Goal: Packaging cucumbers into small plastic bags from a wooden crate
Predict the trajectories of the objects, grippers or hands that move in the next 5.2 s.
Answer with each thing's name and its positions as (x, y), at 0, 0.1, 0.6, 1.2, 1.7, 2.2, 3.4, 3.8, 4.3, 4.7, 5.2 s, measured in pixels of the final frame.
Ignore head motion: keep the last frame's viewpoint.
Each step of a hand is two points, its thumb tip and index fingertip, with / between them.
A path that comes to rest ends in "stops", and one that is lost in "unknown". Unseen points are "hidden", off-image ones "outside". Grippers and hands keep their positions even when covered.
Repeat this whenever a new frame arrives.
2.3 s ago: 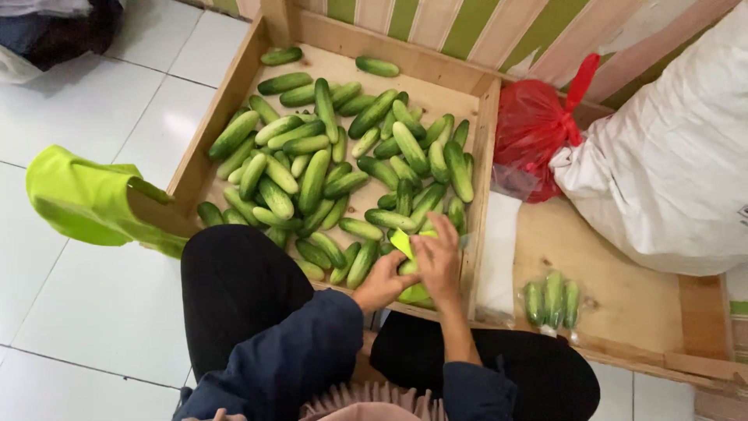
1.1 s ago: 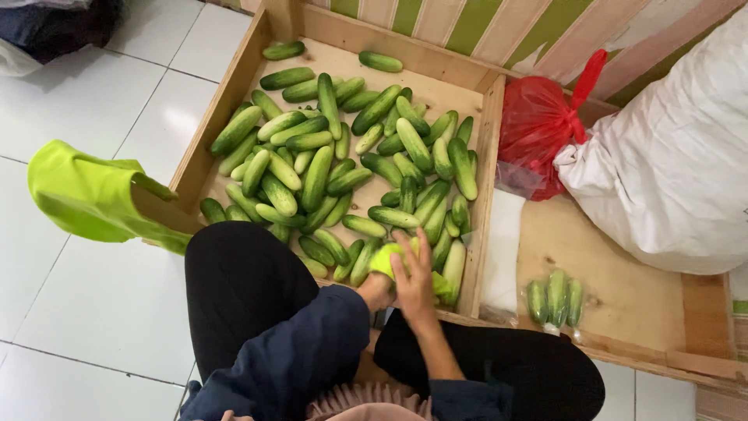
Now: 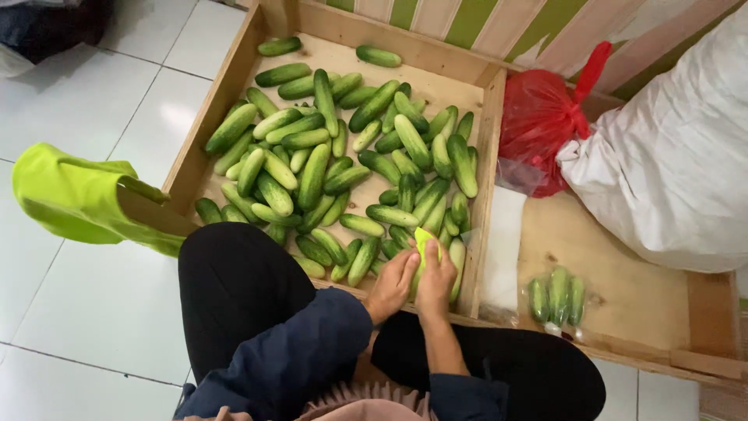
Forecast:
light green cucumber: hidden hidden hidden (429, 257) (507, 267) (531, 272) (454, 254) (453, 246) (443, 247) stops
small neon green cloth: (422, 250) (425, 256) (422, 252) (437, 275) (421, 285) stops
small clear plastic bag: hidden hidden hidden hidden (467, 238) (471, 225) (401, 207) (398, 221) stops
left hand: (417, 255)/(426, 256) (421, 262)/(428, 255) (418, 250)/(429, 241) (416, 238)/(425, 232) (472, 244)/(460, 234) (480, 237)/(474, 236) (352, 177)/(363, 178) (334, 196)/(312, 184) (444, 262)/(431, 258) (432, 254)/(430, 257) (427, 256)/(423, 261)
right hand: (431, 239)/(425, 234) (438, 237)/(436, 236) (426, 244)/(426, 226) (446, 255)/(454, 248) (505, 273)/(514, 262) (540, 272)/(534, 254) (434, 275)/(429, 272) (446, 258)/(450, 261) (432, 264)/(440, 267) (430, 262)/(436, 257) (425, 266)/(432, 263)

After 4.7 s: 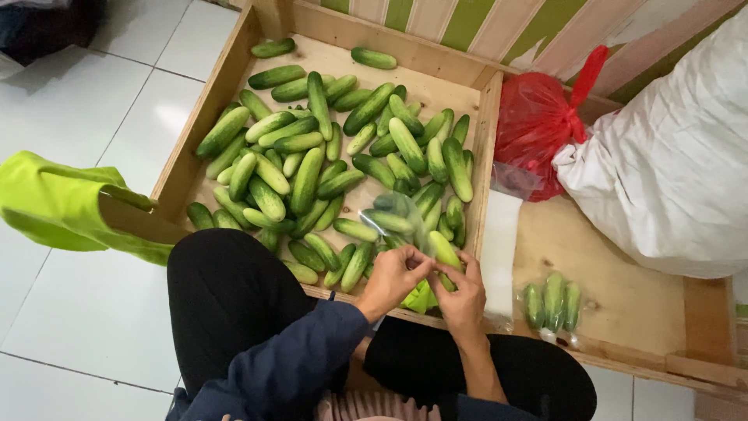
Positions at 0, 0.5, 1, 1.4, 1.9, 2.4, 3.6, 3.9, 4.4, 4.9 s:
light green cucumber: (445, 256) (441, 257) (443, 257) (437, 258) (457, 251) (457, 270) hidden hidden (433, 266) (413, 281)
small clear plastic bag: (397, 227) (396, 231) (383, 252) (378, 253) (406, 262) (404, 267) (441, 256) (449, 248) (444, 240) (459, 247)
left hand: (428, 263)/(427, 265) (424, 265)/(420, 270) (426, 263)/(412, 265) (428, 270)/(417, 270) (414, 261)/(427, 266) (401, 266)/(431, 248) (436, 254)/(453, 237) (452, 251)/(465, 231) (446, 299)/(443, 231) (455, 271)/(447, 274)
right hand: (427, 270)/(433, 266) (421, 275)/(429, 271) (435, 267)/(435, 269) (430, 271)/(431, 272) (453, 261)/(449, 266) (461, 290)/(468, 266) (447, 276)/(442, 265) (442, 258)/(451, 259) (455, 245)/(473, 255) (479, 224)/(487, 227)

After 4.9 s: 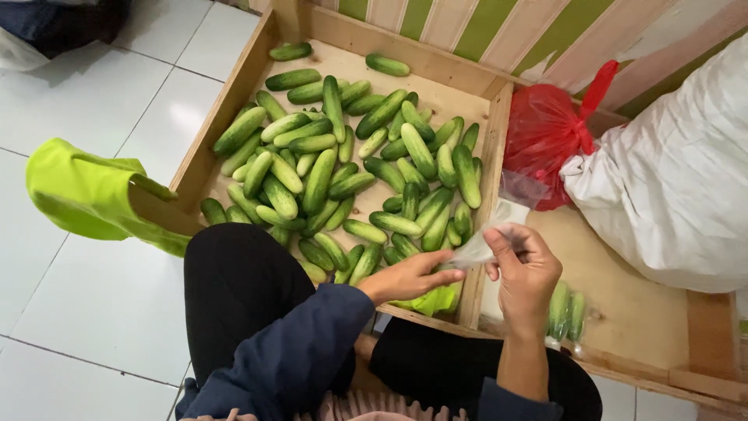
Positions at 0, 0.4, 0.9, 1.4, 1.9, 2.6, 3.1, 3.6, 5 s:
light green cucumber: (423, 282) (407, 293) (399, 297) (401, 294) (396, 293) (387, 297) (392, 295) (384, 297) hidden
small clear plastic bag: (470, 250) (452, 261) (444, 273) (443, 271) (441, 267) (437, 280) (410, 291) (421, 287) (430, 284)
left hand: (465, 273)/(457, 277) (446, 269)/(439, 284) (438, 283)/(428, 301) (439, 279)/(431, 295) (434, 274)/(424, 293) (439, 294)/(409, 299) (434, 285)/(427, 298) (434, 300)/(411, 305) (436, 282)/(443, 281)
right hand: (490, 228)/(498, 232) (465, 270)/(479, 243) (469, 289)/(484, 259) (498, 271)/(503, 265) (519, 253)/(520, 243) (484, 255)/(480, 247) (459, 294)/(426, 267) (452, 276)/(431, 255) (450, 268)/(446, 289)

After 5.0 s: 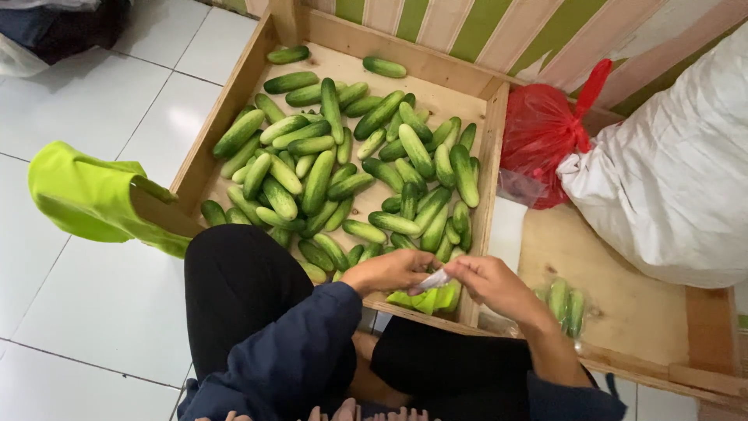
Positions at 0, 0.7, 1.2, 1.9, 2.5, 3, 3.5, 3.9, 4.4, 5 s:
small clear plastic bag: (430, 281) (431, 260) (430, 266) (414, 274) (410, 271) (411, 268) (410, 269) (417, 275) (423, 274) (417, 269)
left hand: (436, 279)/(442, 278) (432, 257)/(443, 248) (432, 260)/(445, 254) (431, 250)/(419, 254) (425, 254)/(416, 256) (425, 252)/(414, 258) (418, 251)/(417, 252) (422, 256)/(428, 256) (428, 266)/(437, 260) (430, 254)/(428, 252)
right hand: (449, 264)/(446, 286) (438, 252)/(434, 245) (429, 261)/(428, 252) (434, 256)/(431, 250) (425, 258)/(425, 252) (430, 260)/(430, 256) (425, 270)/(451, 235) (430, 262)/(466, 233) (442, 259)/(465, 239) (433, 259)/(437, 248)

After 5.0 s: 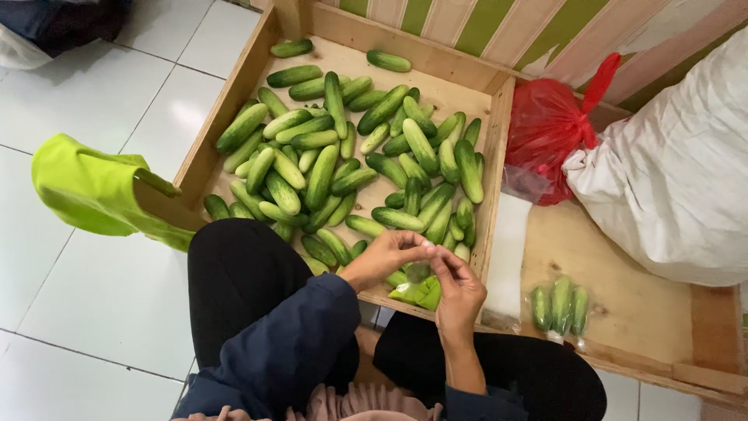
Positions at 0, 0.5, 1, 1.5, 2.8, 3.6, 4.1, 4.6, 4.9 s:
small clear plastic bag: (420, 267) (419, 267) (415, 268) (414, 268) (424, 269) (429, 262) (437, 256) (426, 255) (437, 257)
right hand: (436, 256)/(441, 246) (442, 259)/(443, 257) (427, 259)/(432, 251) (425, 259)/(428, 254) (438, 257)/(440, 259) (432, 256)/(434, 258) (444, 259)/(448, 256) (428, 259)/(430, 255) (441, 260)/(446, 258)

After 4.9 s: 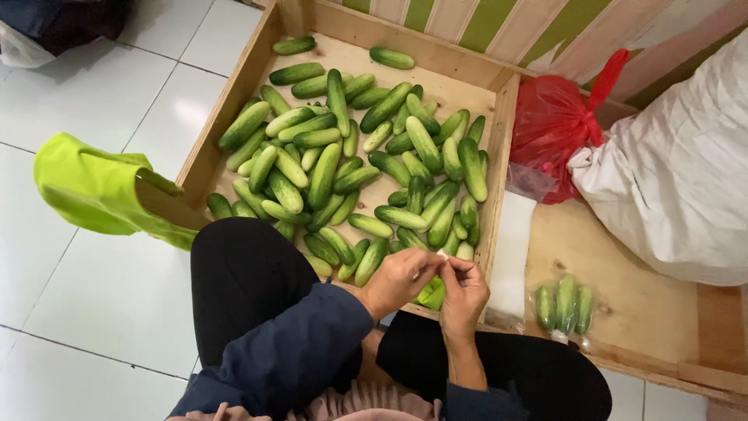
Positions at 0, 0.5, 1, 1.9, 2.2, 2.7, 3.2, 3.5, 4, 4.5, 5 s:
light green cucumber: hidden hidden hidden hidden hidden hidden hidden hidden hidden (579, 314) (611, 322)
small clear plastic bag: (442, 257) (448, 262) (449, 265) (439, 267) (440, 265) (444, 264) (446, 263) (445, 262) (510, 271) (590, 310) (610, 326)
left hand: (434, 266)/(440, 263) (446, 271)/(449, 254) (446, 272)/(439, 268) (438, 256)/(440, 261) (435, 255)/(440, 253) (447, 267)/(442, 261) (440, 258)/(443, 253) (443, 253)/(446, 251) (509, 275)/(511, 248) (555, 289)/(552, 280) (596, 310)/(577, 280)
right hand: (446, 260)/(450, 259) (453, 264)/(456, 258) (453, 270)/(456, 267) (453, 264)/(451, 261) (448, 262)/(450, 254) (455, 263)/(452, 256) (456, 260)/(455, 252) (450, 261)/(453, 250) (510, 269)/(510, 263) (621, 314)/(622, 311) (621, 355)/(625, 351)

